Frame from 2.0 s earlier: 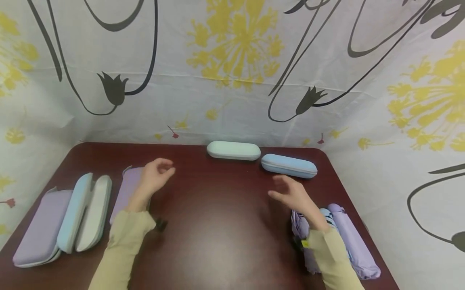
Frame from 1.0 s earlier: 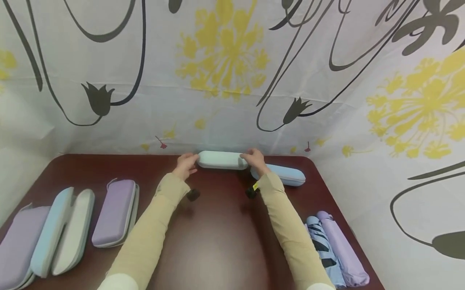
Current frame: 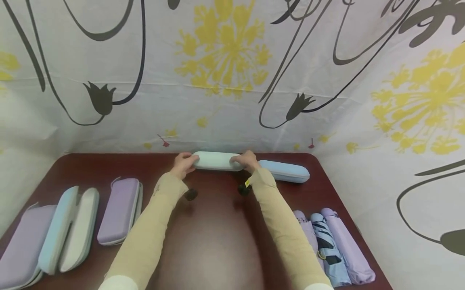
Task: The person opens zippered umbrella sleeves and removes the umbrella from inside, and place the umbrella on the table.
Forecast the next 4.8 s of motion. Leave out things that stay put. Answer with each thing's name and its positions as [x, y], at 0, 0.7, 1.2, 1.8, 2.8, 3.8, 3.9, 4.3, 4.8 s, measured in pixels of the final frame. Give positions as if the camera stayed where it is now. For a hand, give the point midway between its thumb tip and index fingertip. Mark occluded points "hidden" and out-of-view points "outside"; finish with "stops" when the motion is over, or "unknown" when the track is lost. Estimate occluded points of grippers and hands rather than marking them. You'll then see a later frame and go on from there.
mint green zippered umbrella case: [217, 161] [206, 177] [201, 194] [201, 209] [202, 215] stops
left hand: [198, 156] [184, 173] [178, 192] [174, 208] [185, 214] stops
right hand: [240, 159] [232, 175] [231, 191] [233, 205] [233, 203] [231, 204] [231, 203] [233, 202] [236, 203]

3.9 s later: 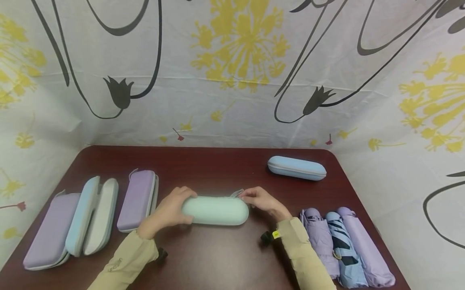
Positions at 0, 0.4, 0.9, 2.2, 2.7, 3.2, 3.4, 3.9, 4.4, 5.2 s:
left hand: [198, 208] [199, 208] [200, 208] [200, 206] [201, 208] [201, 210] [202, 211] [206, 212] [209, 212] [225, 190]
right hand: [244, 199] [246, 198] [249, 199] [255, 214] [252, 212] [241, 213] [239, 213] [235, 212] stops

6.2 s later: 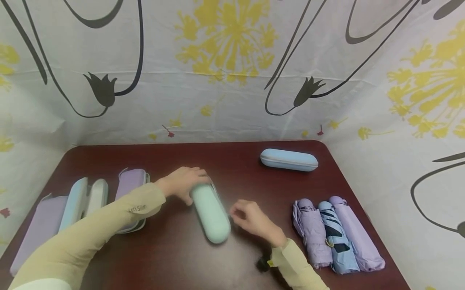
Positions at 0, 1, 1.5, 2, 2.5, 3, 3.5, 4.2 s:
mint green zippered umbrella case: [210, 211] [220, 205] [223, 202] [226, 197] [225, 197] stops
right hand: [236, 216] [256, 220] [259, 218] [255, 215] [245, 214] [238, 214] [221, 216] [228, 203]

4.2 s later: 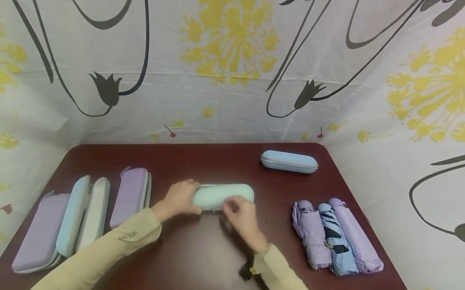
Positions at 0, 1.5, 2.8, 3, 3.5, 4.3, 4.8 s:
mint green zippered umbrella case: [222, 197] [219, 203] [213, 202] [213, 202] [211, 203] [208, 203] [207, 202]
left hand: [204, 199] [214, 180] [217, 194] [217, 199] [213, 198] [204, 196] [204, 197]
right hand: [229, 203] [232, 221] [229, 195] [229, 197] [227, 198] [221, 191] [220, 198]

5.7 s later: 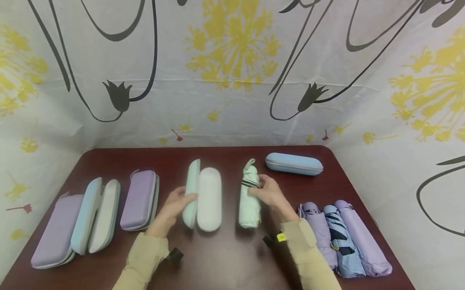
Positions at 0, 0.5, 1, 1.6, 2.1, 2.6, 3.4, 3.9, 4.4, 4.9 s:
mint green zippered umbrella case: [203, 197] [182, 177] [177, 173] [174, 174] stops
mint green folded umbrella: [250, 197] [278, 215] [293, 224] [306, 229] stops
left hand: [196, 191] [179, 174] [177, 170] [174, 173] [173, 175] [174, 173] [214, 161] [233, 166] [247, 169] [253, 171]
right hand: [256, 185] [283, 201] [295, 212] [305, 214] [305, 214] [306, 210] [311, 160] [314, 161] [312, 164] [312, 166]

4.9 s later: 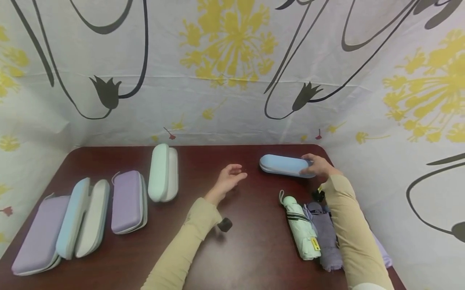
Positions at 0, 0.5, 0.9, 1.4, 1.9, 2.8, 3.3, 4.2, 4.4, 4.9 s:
blue zippered umbrella case: [288, 166] [286, 166] [280, 168] [265, 171] [251, 176] [221, 188] [215, 193] [218, 194] stops
left hand: [248, 171] [256, 173] [242, 173] [229, 175] [218, 178] [208, 187] [199, 192] [202, 194] stops
right hand: [306, 165] [303, 166] [297, 167] [283, 170] [269, 175] [241, 184] [237, 190] [245, 181] [243, 180] [241, 182]

